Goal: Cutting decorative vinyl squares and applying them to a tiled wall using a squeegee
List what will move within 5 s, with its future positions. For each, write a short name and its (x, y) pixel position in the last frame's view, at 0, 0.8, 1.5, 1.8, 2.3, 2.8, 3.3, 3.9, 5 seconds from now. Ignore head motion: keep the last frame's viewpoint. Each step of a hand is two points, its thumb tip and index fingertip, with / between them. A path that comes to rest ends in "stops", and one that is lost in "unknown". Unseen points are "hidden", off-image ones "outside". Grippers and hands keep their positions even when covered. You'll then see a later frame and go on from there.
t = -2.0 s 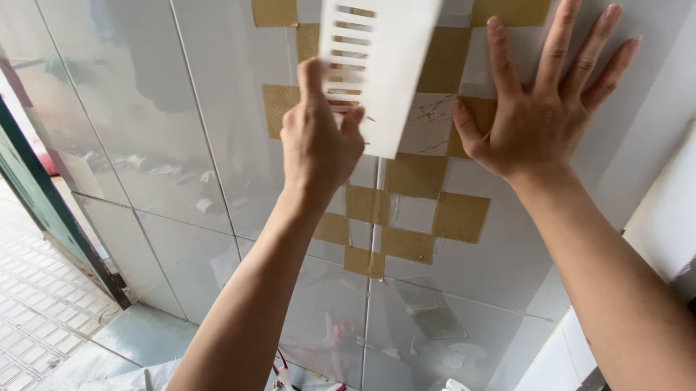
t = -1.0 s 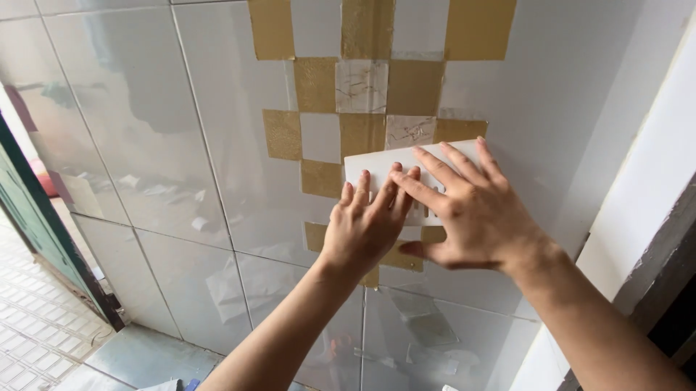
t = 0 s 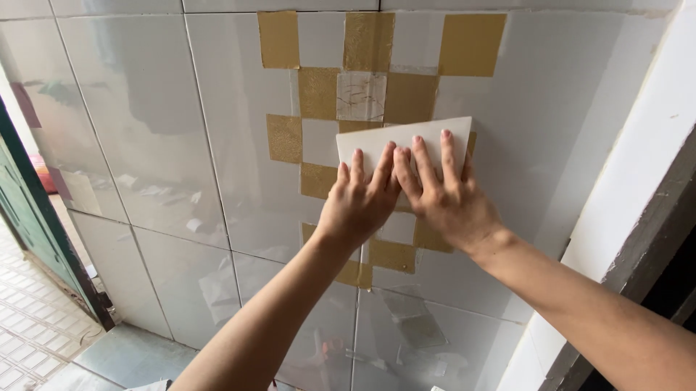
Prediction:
white slotted plastic scraper: (403, 157) (389, 210) (268, 349) outside outside outside stops
left hand: (389, 176)/(400, 153) (360, 210)/(379, 195) outside/(208, 374) outside outside outside outside outside outside
right hand: (417, 172)/(397, 153) (398, 222)/(382, 195) (274, 360)/(263, 347) outside outside outside outside outside outside

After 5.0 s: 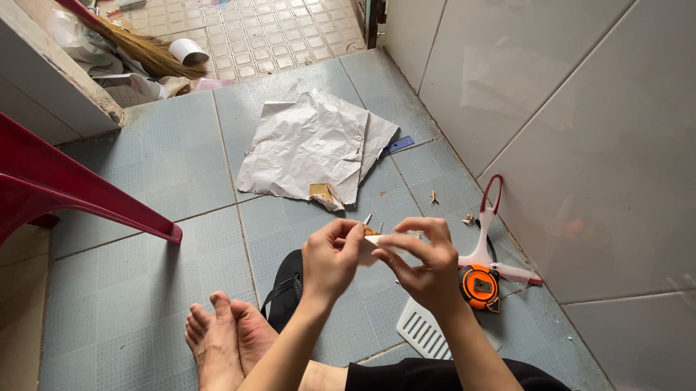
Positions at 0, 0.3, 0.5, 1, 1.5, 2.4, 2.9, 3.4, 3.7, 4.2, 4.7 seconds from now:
gold vinyl square with patterned back: (370, 236) (363, 214) (370, 232) (379, 219) (386, 201) (406, 221) (415, 221) (364, 201) (355, 198) (288, 227) (334, 339)
white backing paper with clear tape: (377, 243) (373, 206) (385, 217) (390, 203) (401, 194) (418, 212) (437, 215) (400, 213) (391, 213) (443, 215) (438, 210)
black flip-flop: (287, 293) (287, 293) (287, 293) (287, 293) (287, 293) (287, 293) (287, 293) (287, 293) (287, 293) (287, 293) (356, 376)
left hand: (359, 228)/(365, 228) (356, 226)/(363, 222) (369, 241)/(382, 242) (390, 235)/(383, 230) (381, 212)/(371, 212) (373, 230)/(371, 232) (399, 221)/(383, 234) (339, 197)/(350, 222) (331, 192)/(340, 216) (272, 213)/(287, 220) (334, 307)/(334, 325)
right hand: (378, 248)/(384, 237) (423, 232)/(400, 236) (400, 233)/(385, 245) (403, 220)/(394, 244) (400, 212)/(398, 232) (389, 214)/(392, 236) (409, 220)/(409, 246) (404, 227)/(401, 252) (398, 229)/(395, 254) (429, 211)/(417, 227) (413, 224)/(415, 217)

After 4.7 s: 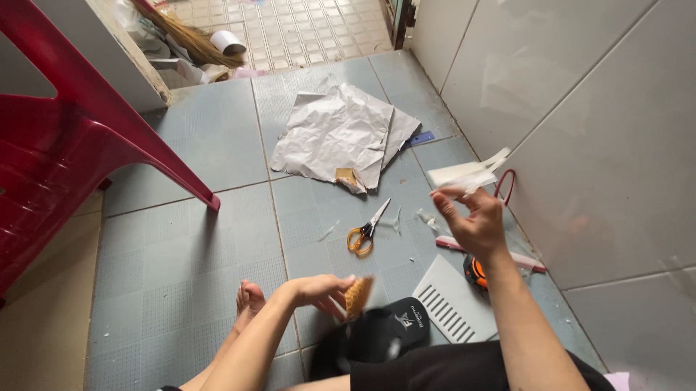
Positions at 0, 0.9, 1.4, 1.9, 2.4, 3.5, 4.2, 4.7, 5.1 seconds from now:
gold vinyl square with patterned back: (358, 296) (454, 214) (562, 301) (587, 290) outside (512, 222) (469, 204) (468, 208) (469, 211)
white backing paper with clear tape: (464, 175) (535, 174) outside outside outside (667, 342) hidden hidden outside
black flip-flop: (372, 337) (410, 319) stops
left hand: (356, 273)/(353, 293) (383, 147)/(438, 160) (625, 256)/(580, 264) (632, 231)/(607, 254) outside/(668, 311) (503, 180)/(496, 194) (465, 174)/(468, 190) (463, 180)/(468, 195) (461, 184)/(467, 198)
right hand: (436, 197)/(438, 192) (493, 204)/(528, 160) (622, 275)/outside (662, 283)/outside outside (623, 333)/(642, 327) outside unknown

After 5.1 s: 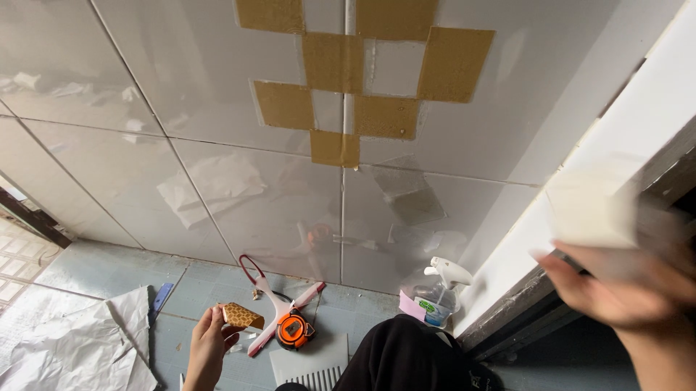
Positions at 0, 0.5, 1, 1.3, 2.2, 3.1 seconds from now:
gold vinyl square with patterned back: (242, 316) (245, 322) (247, 323) (249, 324) (250, 321) (354, 357)
white backing paper with clear tape: (593, 206) (428, 245) (430, 224) (479, 223) stops
left hand: (216, 309)/(232, 311) (222, 310)/(236, 316) (226, 310)/(239, 317) (229, 309)/(242, 318) (228, 306)/(242, 310) (357, 320)/(426, 290)
right hand: (637, 275)/(573, 253) (439, 254)/(473, 268) (450, 229)/(472, 255) (461, 240)/(457, 257) (449, 252)/(430, 260) (415, 315)/(408, 302)

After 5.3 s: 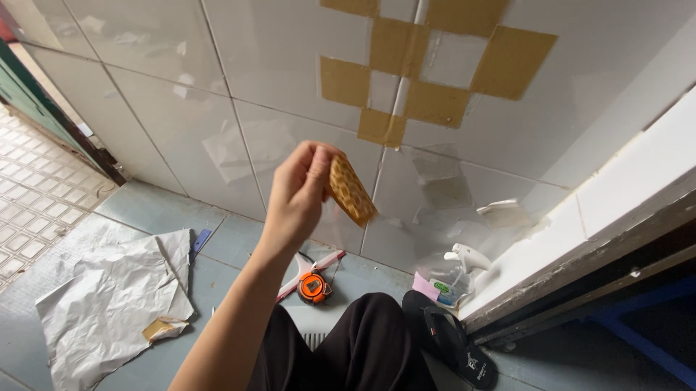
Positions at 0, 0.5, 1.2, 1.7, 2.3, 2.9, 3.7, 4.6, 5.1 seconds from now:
gold vinyl square with patterned back: (350, 190) (395, 225) (386, 221) (398, 231) (384, 221) (394, 212) (357, 221) (294, 41) (314, 174)
left hand: (325, 152)/(345, 159) (379, 188)/(399, 196) (320, 198)/(369, 222) (377, 227)/(372, 191) (365, 201)/(369, 199) (364, 197)/(371, 188) (354, 204)/(365, 206) (310, 54)/(281, 5) (307, 180)/(271, 131)
right hand: (678, 348)/(615, 249) (416, 218)/(376, 219) (382, 216)/(393, 217) (421, 235)/(404, 220) (407, 219)/(401, 213) (411, 214)/(414, 204) (382, 200)/(384, 192) (341, 77)/(337, 54) (334, 134)/(346, 176)

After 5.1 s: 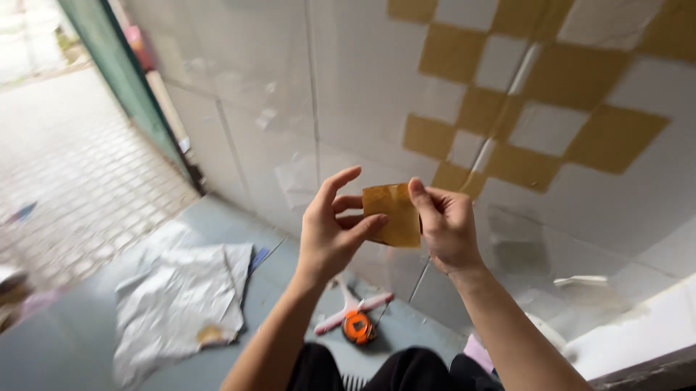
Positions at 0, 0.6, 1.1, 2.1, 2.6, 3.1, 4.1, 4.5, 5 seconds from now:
gold vinyl square with patterned back: (391, 214) (338, 328) (265, 364) (246, 365) (256, 355) (254, 361) (258, 320) (258, 321) (258, 335)
left hand: (385, 219)/(357, 169) (309, 337)/(307, 296) (209, 390)/(205, 374) (227, 361)/(237, 352) (229, 361)/(241, 354) (233, 366)/(231, 370) (208, 365)/(197, 369) (213, 332)/(217, 332) (233, 327)/(236, 325)
right hand: (415, 178)/(421, 220) (320, 322)/(335, 314) (284, 355)/(278, 353) (250, 351)/(249, 343) (251, 348)/(258, 330) (246, 362)/(248, 337) (250, 314)/(254, 301) (252, 312)/(256, 301) (252, 325)/(251, 310)

